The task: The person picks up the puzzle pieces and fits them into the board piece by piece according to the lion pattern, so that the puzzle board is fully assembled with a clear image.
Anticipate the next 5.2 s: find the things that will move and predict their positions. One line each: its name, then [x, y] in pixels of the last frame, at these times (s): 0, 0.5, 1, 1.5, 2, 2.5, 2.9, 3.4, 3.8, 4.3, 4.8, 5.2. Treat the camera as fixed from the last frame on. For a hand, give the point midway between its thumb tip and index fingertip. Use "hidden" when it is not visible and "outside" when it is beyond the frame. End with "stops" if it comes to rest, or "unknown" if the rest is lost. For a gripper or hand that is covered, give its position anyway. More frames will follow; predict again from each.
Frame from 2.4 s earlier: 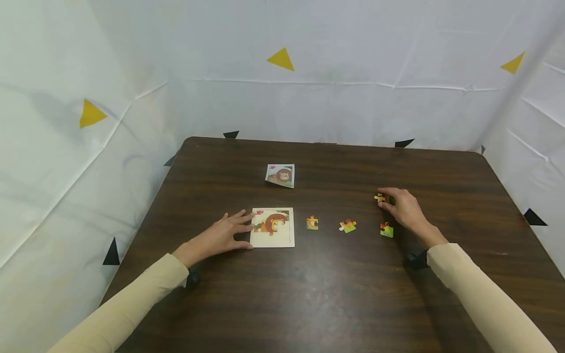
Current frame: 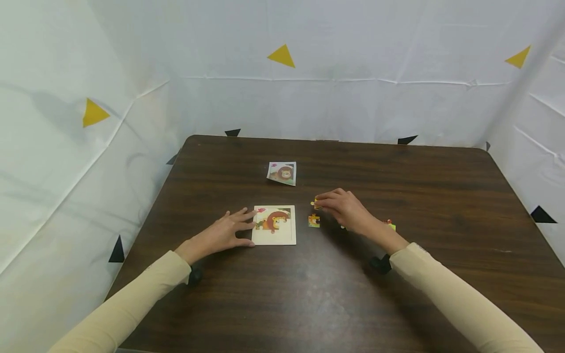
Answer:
yellow and brown lion face puzzle piece: [316, 204] [301, 211] [287, 218] [283, 222] stops
right hand: [320, 206] [304, 214] [291, 221] [289, 226] [287, 225] [286, 229] [283, 226] [303, 211] [317, 215] [313, 220] [310, 222] [307, 220]

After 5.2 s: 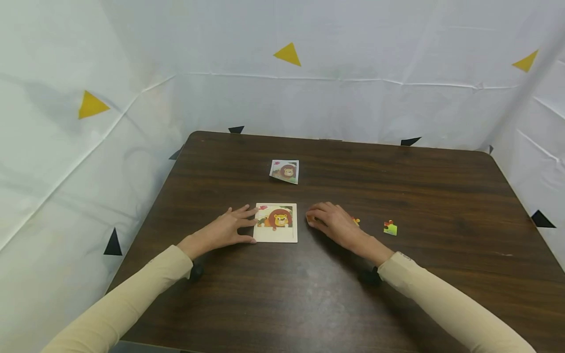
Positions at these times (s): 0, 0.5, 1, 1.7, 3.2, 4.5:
orange and green lion cub puzzle piece: [311, 218] [296, 215] [276, 223] [263, 230] stops
right hand: [309, 219] [295, 217] [277, 224] [264, 229] [263, 232] [315, 215]

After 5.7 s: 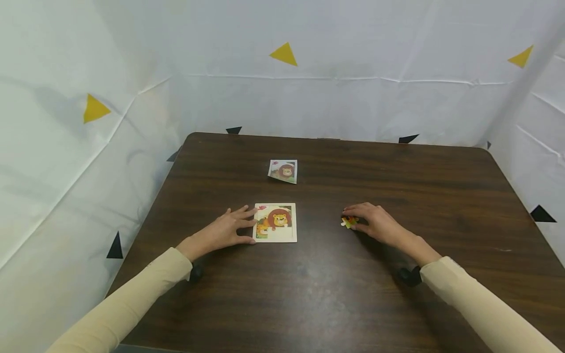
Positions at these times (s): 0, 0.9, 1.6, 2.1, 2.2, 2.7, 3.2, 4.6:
green and orange tabbed puzzle piece: [349, 222] [346, 221] [329, 211] [305, 211] [300, 211] [284, 219] [275, 226] [272, 232]
right hand: [347, 219] [346, 221] [330, 213] [307, 213] [303, 214] [288, 220] [280, 229] [274, 235]

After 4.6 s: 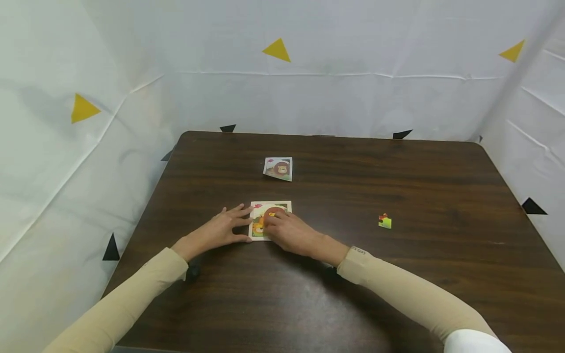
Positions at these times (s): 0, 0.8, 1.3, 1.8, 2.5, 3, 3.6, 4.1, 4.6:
green and red corner puzzle piece: [385, 221] [385, 221] [385, 221] [385, 220] [385, 220] [384, 220] [384, 220] [378, 214] [360, 207]
right hand: [270, 234] [281, 225] [321, 209] [366, 212] [379, 217] [379, 218] [379, 219] [374, 213] [357, 207]

